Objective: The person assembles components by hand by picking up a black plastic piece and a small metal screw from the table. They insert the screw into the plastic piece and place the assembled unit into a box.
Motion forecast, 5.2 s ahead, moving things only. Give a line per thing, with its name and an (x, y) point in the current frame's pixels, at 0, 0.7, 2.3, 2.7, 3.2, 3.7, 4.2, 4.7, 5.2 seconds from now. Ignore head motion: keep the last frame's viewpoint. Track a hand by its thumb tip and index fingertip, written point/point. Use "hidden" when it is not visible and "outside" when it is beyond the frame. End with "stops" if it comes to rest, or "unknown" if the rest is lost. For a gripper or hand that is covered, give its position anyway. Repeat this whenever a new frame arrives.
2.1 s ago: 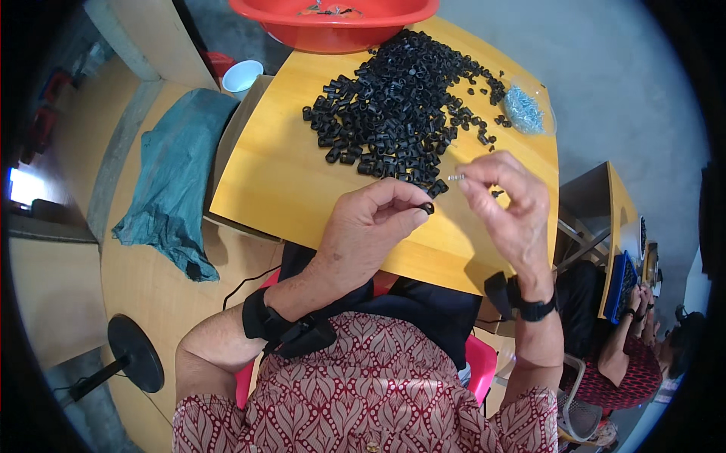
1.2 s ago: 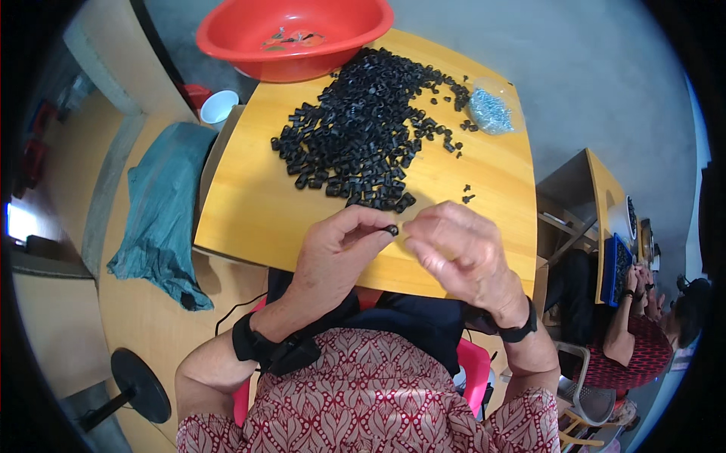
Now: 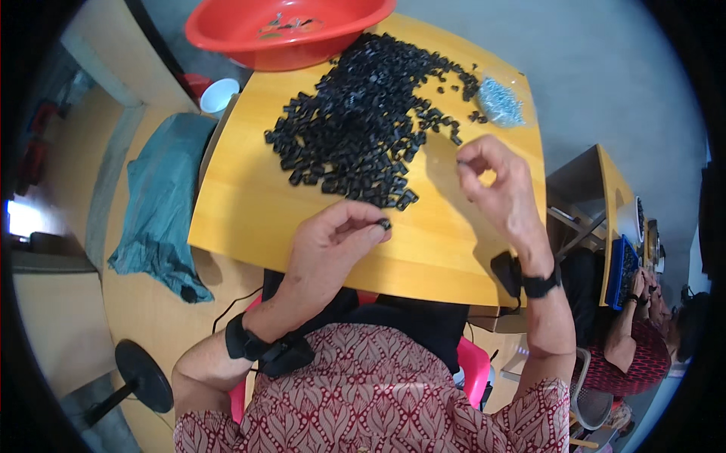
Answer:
black plastic cord-lock housing: (383, 224) (395, 240) (406, 250) (404, 247) (412, 252) (411, 252) (405, 254) (413, 244) (412, 247)
small black plastic plunger: (461, 163) (406, 256) (414, 252) (410, 249) (420, 254) (418, 253) (411, 254) (418, 244) (418, 246)
left hand: (377, 232)/(383, 220) (392, 252)/(393, 234) (403, 259)/(408, 247) (399, 253)/(406, 241) (404, 258)/(410, 247) (404, 260)/(409, 247) (404, 260)/(408, 246) (403, 253)/(408, 247) (403, 252)/(407, 249)
right hand: (464, 168)/(464, 161) (404, 257)/(417, 260) (419, 264)/(419, 251) (407, 257)/(417, 241) (428, 263)/(428, 250) (426, 262)/(426, 251) (418, 266)/(420, 254) (405, 263)/(418, 244) (405, 263)/(417, 243)

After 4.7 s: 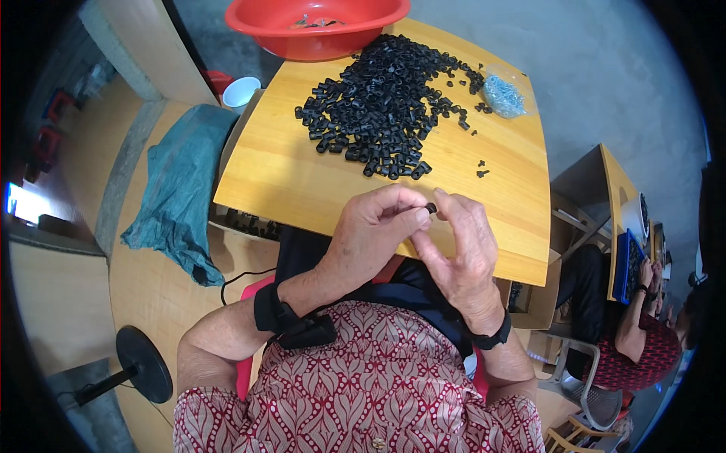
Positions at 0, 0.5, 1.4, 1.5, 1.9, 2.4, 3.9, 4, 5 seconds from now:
black plastic cord-lock housing: (429, 208) (427, 212) (428, 214) (430, 214) (430, 219) (429, 227) hidden hidden hidden
black plastic cord-lock housing: hidden hidden hidden hidden hidden hidden (428, 168) (426, 167) (420, 208)
left hand: (420, 216)/(424, 213) (419, 216)/(422, 215) (421, 219)/(424, 212) (422, 219)/(423, 204) (422, 228)/(420, 200) (419, 234)/(423, 200) (216, 170)/(217, 161) (216, 168)/(217, 159) (411, 214)/(418, 204)
right hand: (422, 228)/(435, 202) (421, 229)/(433, 205) (425, 229)/(435, 210) (428, 226)/(439, 209) (425, 231)/(439, 215) (425, 237)/(435, 227) (450, 168)/(450, 157) (445, 171)/(444, 160) (423, 224)/(430, 215)

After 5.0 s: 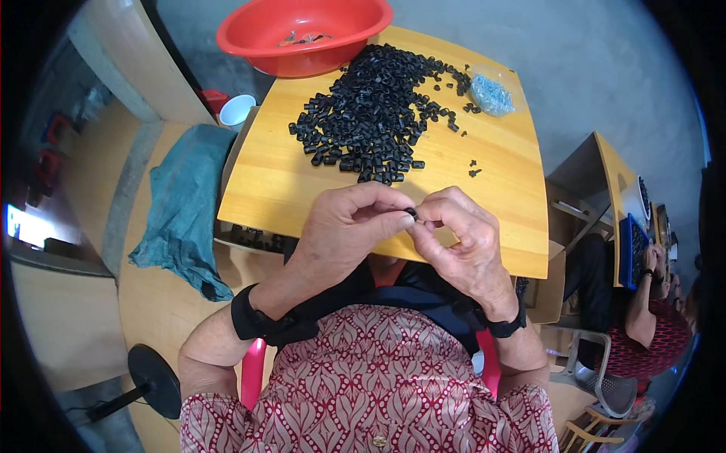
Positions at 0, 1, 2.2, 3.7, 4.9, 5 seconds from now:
black plastic cord-lock housing: (411, 213) (393, 204) (382, 210) (388, 205) (381, 207) (381, 207)
handful of small metal springs: hidden hidden (485, 95) (438, 138) stops
left hand: (402, 219)/(408, 209) (393, 210)/(390, 201) (385, 214)/(382, 203) (388, 211)/(387, 201) (381, 211)/(381, 201) (381, 212)/(381, 201)
right hand: (414, 228)/(420, 219) (515, 107)/(518, 96) (487, 97)/(483, 87) (463, 102)/(455, 101) (497, 142)/(508, 125) (492, 142)/(503, 128)

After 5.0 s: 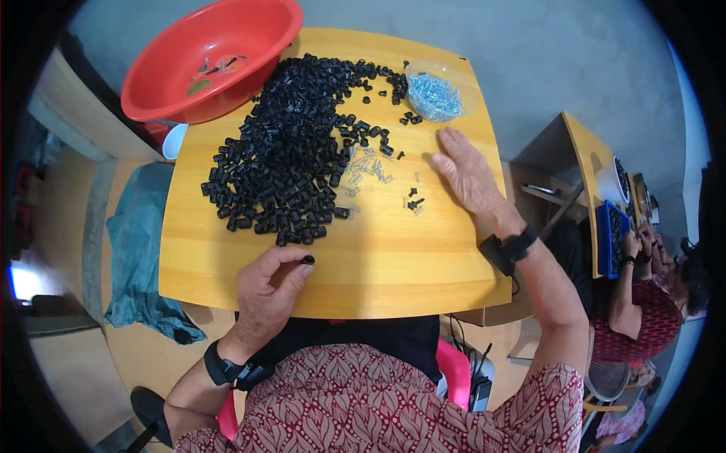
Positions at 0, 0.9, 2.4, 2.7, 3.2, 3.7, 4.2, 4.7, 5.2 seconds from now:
black plastic cord-lock housing: (307, 260) (308, 253) (334, 273) (332, 273) (325, 270) (325, 267) (324, 264) (329, 274) (330, 278)
small metal spring: hidden (422, 151) (340, 276) (329, 279) hidden hidden hidden hidden hidden
small black plastic plunger: hidden hidden hidden hidden hidden (366, 135) (346, 244) (335, 287) (324, 288)
left hand: (306, 268)/(305, 256) (307, 262)/(306, 252) (330, 284)/(330, 271) (328, 283)/(327, 270) (323, 281)/(324, 268) unknown
right hand: (436, 155)/(450, 132) (428, 154)/(431, 154) (350, 286)/(343, 277) (345, 290)/(338, 281) (398, 137)/(397, 134) (369, 144)/(375, 135) (357, 247)/(349, 240) (345, 298)/(338, 290) (348, 294)/(323, 289)

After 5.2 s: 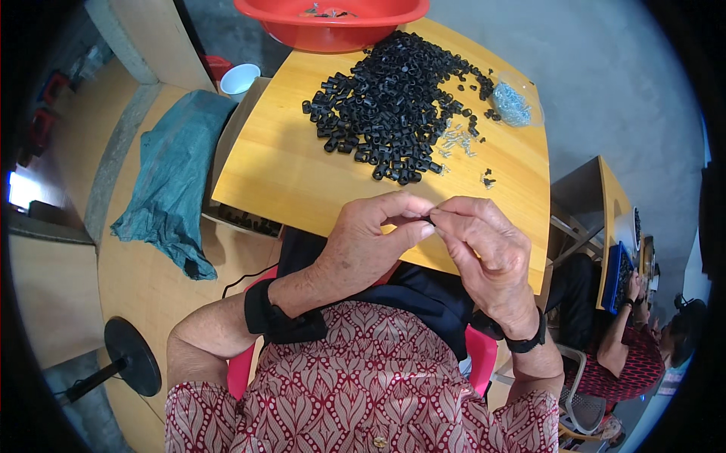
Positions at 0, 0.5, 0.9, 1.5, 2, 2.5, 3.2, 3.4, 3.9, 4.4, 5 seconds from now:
black plastic cord-lock housing: (427, 219) (433, 223) (427, 222) (432, 221) (435, 230) (439, 236) (436, 236) (435, 236) (432, 231) stops
small black plastic plunger: (432, 220) (442, 221) (440, 221) (437, 222) (442, 229) (448, 235) (443, 234) (441, 235) (436, 231) (441, 229) (439, 224)
left hand: (427, 232)/(431, 217) (424, 233)/(428, 219) (425, 233)/(430, 221) (427, 230)/(430, 223) (426, 238)/(428, 228) (430, 244)/(433, 229) (427, 244)/(431, 232) (426, 243)/(430, 230) (425, 241)/(429, 232) (431, 239)/(433, 230) (424, 232)/(426, 232)
right hand: (450, 232)/(437, 217) (449, 234)/(448, 214) (447, 240)/(439, 219) (427, 238)/(441, 209) (446, 241)/(448, 225) (452, 245)/(457, 235) (444, 245)/(451, 233) (445, 244)/(451, 233) (426, 246)/(441, 222) (433, 242)/(450, 220) (431, 234)/(448, 221)

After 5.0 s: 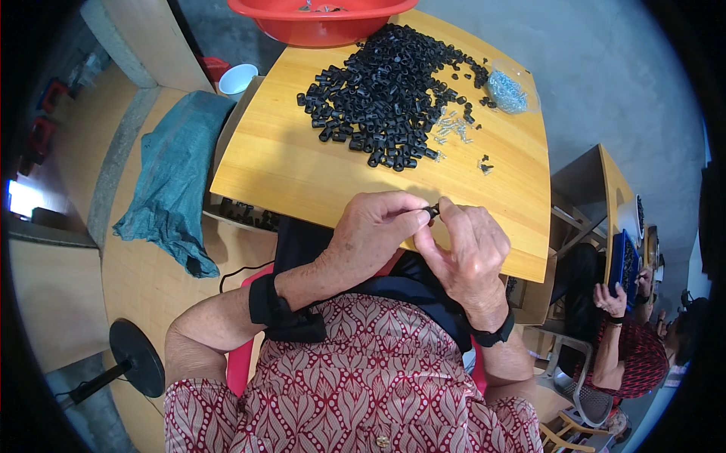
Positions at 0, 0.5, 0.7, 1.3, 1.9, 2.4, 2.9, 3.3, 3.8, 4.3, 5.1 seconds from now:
small black plastic plunger: (436, 210) (434, 211) (432, 213) (425, 218) (428, 219) (437, 210) (436, 218) (439, 220) (438, 213) (437, 217) (435, 224)
right hand: (428, 219)/(444, 205) (426, 220)/(442, 211) (426, 222)/(442, 215) (422, 227)/(436, 220) (424, 226)/(440, 222) (441, 224)/(443, 212) (444, 226)/(447, 218) (445, 226)/(451, 219) (431, 233)/(442, 211) (424, 228)/(436, 205) (428, 229)/(442, 215)

